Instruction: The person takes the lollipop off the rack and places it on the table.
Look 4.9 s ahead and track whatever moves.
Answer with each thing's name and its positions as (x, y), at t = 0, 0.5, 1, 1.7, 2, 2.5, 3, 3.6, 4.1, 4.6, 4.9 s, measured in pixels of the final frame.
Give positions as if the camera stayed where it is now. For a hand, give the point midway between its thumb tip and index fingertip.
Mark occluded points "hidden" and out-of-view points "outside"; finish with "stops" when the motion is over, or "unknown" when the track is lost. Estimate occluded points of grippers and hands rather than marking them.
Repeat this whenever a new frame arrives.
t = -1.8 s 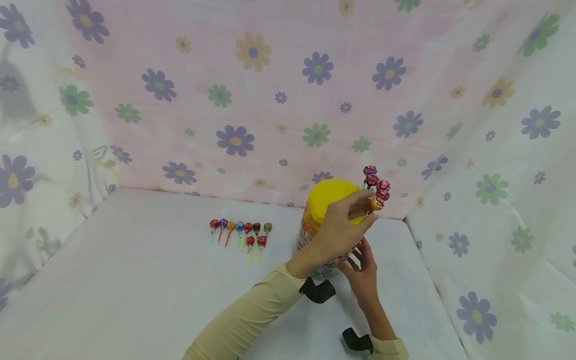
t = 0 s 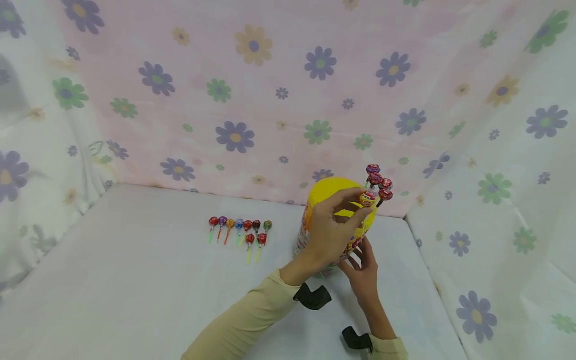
orange lollipop with yellow stick: (367, 199) (325, 212) (278, 217) (238, 236) stops
left hand: (362, 201) (322, 213) (275, 218) (234, 238) (234, 238) (234, 239) (244, 232) (312, 209) (361, 189) (370, 183) (373, 181)

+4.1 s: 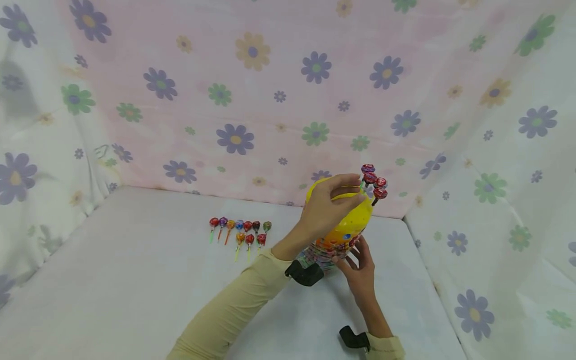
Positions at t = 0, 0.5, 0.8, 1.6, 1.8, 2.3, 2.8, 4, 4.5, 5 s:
dark red lollipop with green stick: (369, 178) (372, 180) (372, 180) (338, 182) (328, 191) (311, 209) (270, 218) (231, 238) stops
left hand: (356, 188) (365, 182) (367, 180) (333, 185) (323, 193) (307, 211) (267, 219) (227, 238) (224, 237) (231, 234)

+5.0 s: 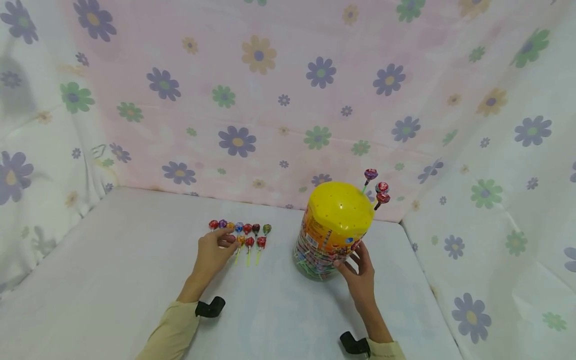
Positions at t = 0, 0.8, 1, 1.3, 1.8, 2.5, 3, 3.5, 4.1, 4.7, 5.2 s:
purple lollipop with green stick: (371, 174) (371, 174) (371, 174) (371, 174) (371, 174) (372, 175) (364, 164) (335, 183) (258, 212) (221, 232) (222, 238)
left hand: (231, 236) (294, 218) (311, 207) (334, 191) (354, 177) (367, 178) (359, 167) (329, 186) (254, 214) (216, 235) (215, 240)

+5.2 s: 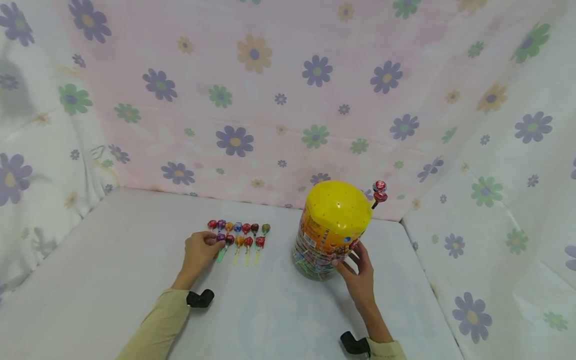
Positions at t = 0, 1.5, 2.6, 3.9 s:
left hand: (214, 240) (297, 251) (337, 252) (379, 198)

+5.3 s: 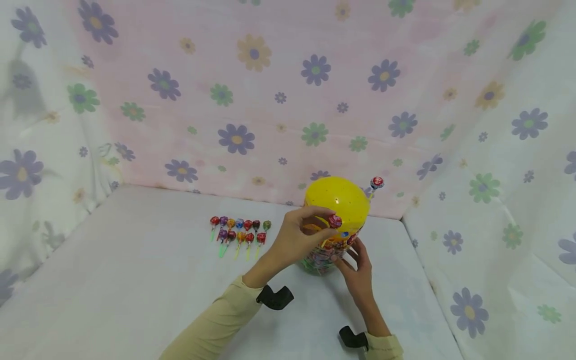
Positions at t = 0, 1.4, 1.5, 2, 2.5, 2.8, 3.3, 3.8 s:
red lollipop with dark twist: (334, 221) (215, 230) stops
red and white wrapped lollipop: (377, 183) (377, 183) (377, 183) (377, 183) (377, 183) (377, 183) (378, 184) (343, 163)
left hand: (328, 224) (209, 232) (209, 231) (257, 206) (338, 181) (359, 177) (376, 184) (340, 167)

